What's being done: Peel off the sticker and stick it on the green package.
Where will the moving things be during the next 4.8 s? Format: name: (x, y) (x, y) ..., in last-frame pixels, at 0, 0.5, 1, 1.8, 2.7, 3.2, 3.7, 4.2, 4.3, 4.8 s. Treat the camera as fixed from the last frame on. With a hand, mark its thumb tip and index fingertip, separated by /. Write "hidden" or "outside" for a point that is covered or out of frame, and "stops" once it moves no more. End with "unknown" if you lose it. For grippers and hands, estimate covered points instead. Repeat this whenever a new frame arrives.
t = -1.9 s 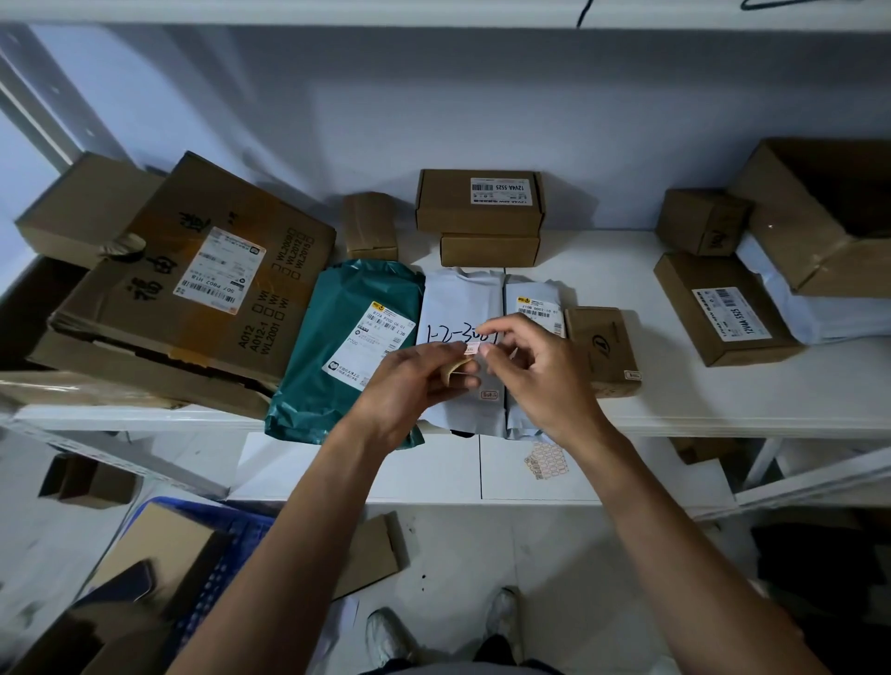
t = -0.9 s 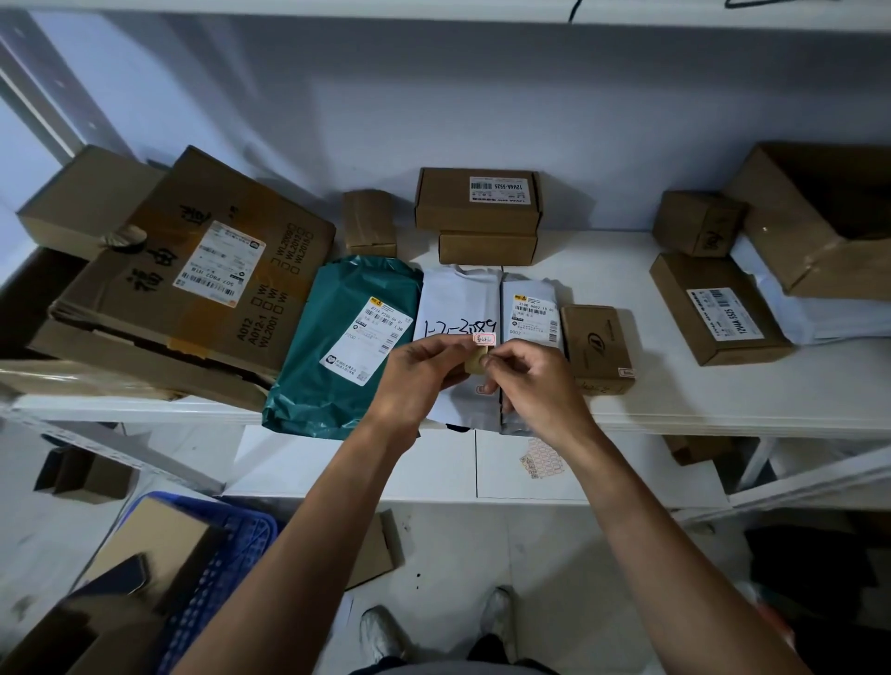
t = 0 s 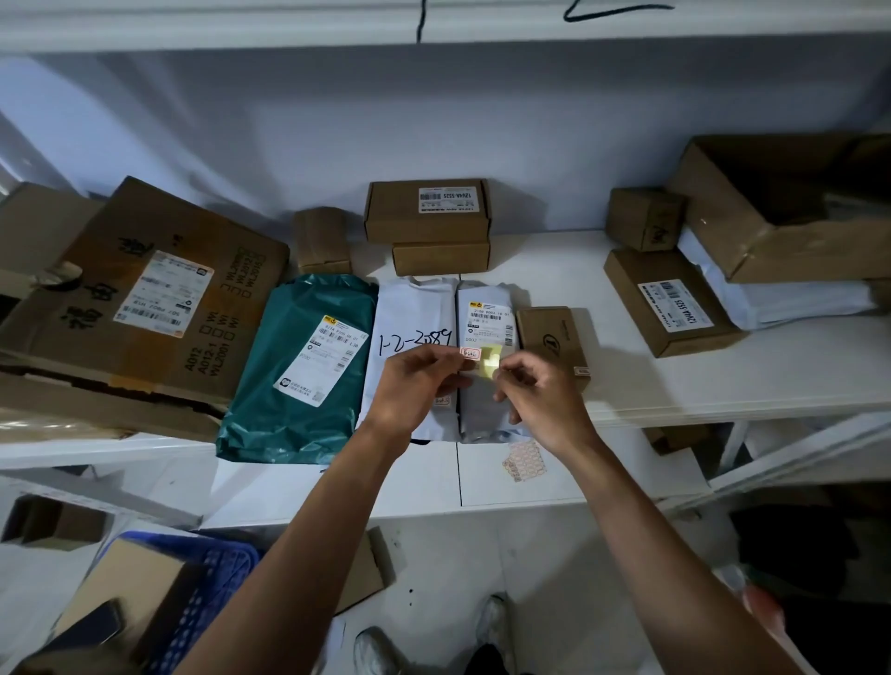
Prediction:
small white sticker with red border: (471, 353) (474, 361) (443, 356) (372, 361) (295, 389) (304, 384) (328, 381) (360, 373) (366, 373) (341, 394)
yellow sticker backing paper: (489, 360) (516, 362) (499, 375) (470, 370) stops
left hand: (455, 360)/(463, 362) (463, 368)/(469, 371) (432, 366)/(437, 367) (358, 371)/(367, 372) (284, 395)/(294, 395) (294, 390)/(304, 389) (295, 394)/(303, 389) (335, 424)/(304, 370) stops
right hand: (497, 371)/(493, 368) (522, 370)/(516, 374) (503, 347)/(504, 353) (392, 355)/(388, 362) (317, 383)/(313, 384) (317, 382)/(316, 388) (340, 378)/(335, 387) (373, 368)/(373, 374) (379, 368)/(378, 374) (344, 391)/(350, 397)

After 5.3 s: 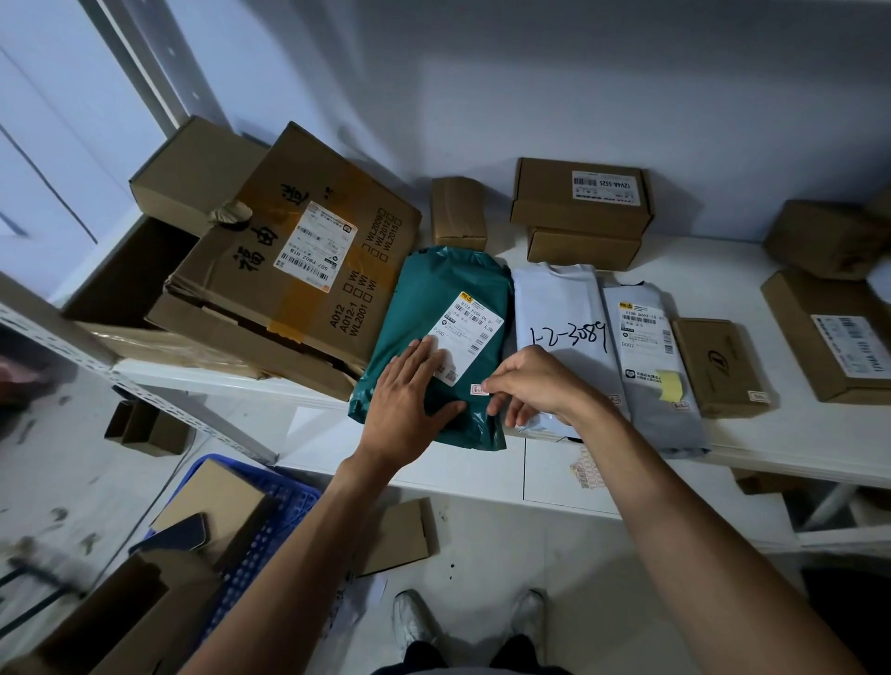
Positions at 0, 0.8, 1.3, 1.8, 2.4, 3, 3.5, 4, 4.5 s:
left hand: (463, 400)/(439, 344) (464, 401)/(438, 346) (475, 383)/(437, 348) (477, 382)/(440, 346) (478, 382)/(439, 346) (464, 378)/(448, 350) (472, 418)/(473, 385) (478, 429)/(470, 383) (477, 434)/(472, 386)
right hand: (485, 389)/(489, 395) (487, 392)/(493, 399) (485, 392)/(494, 398) (482, 394)/(496, 397) (487, 392)/(498, 396) (508, 388)/(499, 396) (492, 420)/(487, 381) (485, 431)/(490, 378) (488, 439)/(495, 379)

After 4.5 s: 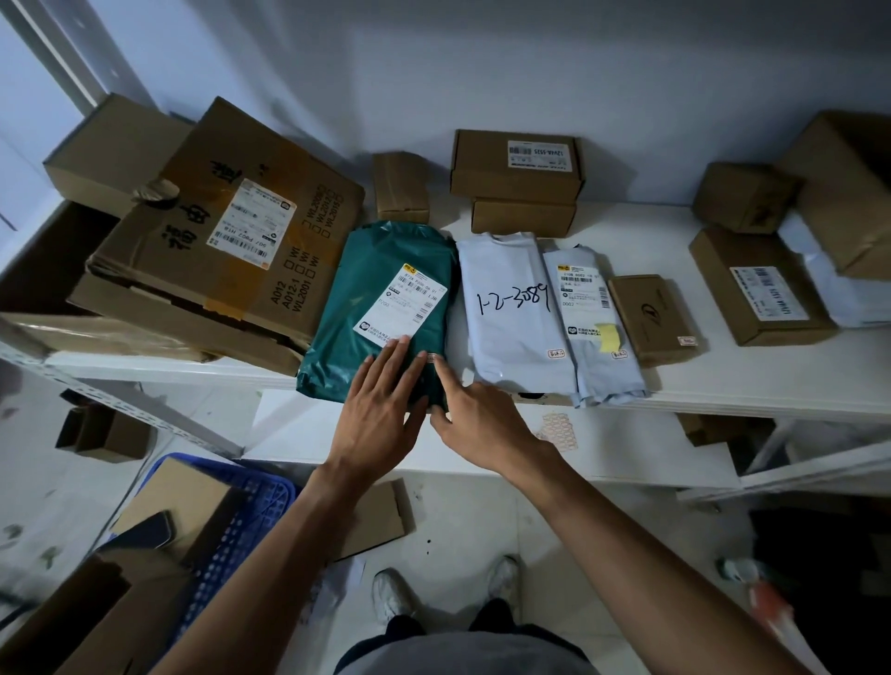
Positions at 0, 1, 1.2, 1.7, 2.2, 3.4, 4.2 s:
left hand: (424, 397)/(417, 352) (421, 393)/(418, 348) (415, 388)/(413, 345) (420, 383)/(418, 346) (434, 408)/(434, 352) (433, 364)/(424, 352) (367, 373)/(357, 340)
right hand: (432, 400)/(437, 343) (434, 395)/(431, 343) (437, 391)/(437, 340) (489, 419)/(483, 422) (495, 422)/(488, 426) (518, 434)/(512, 441) (555, 395)/(548, 403)

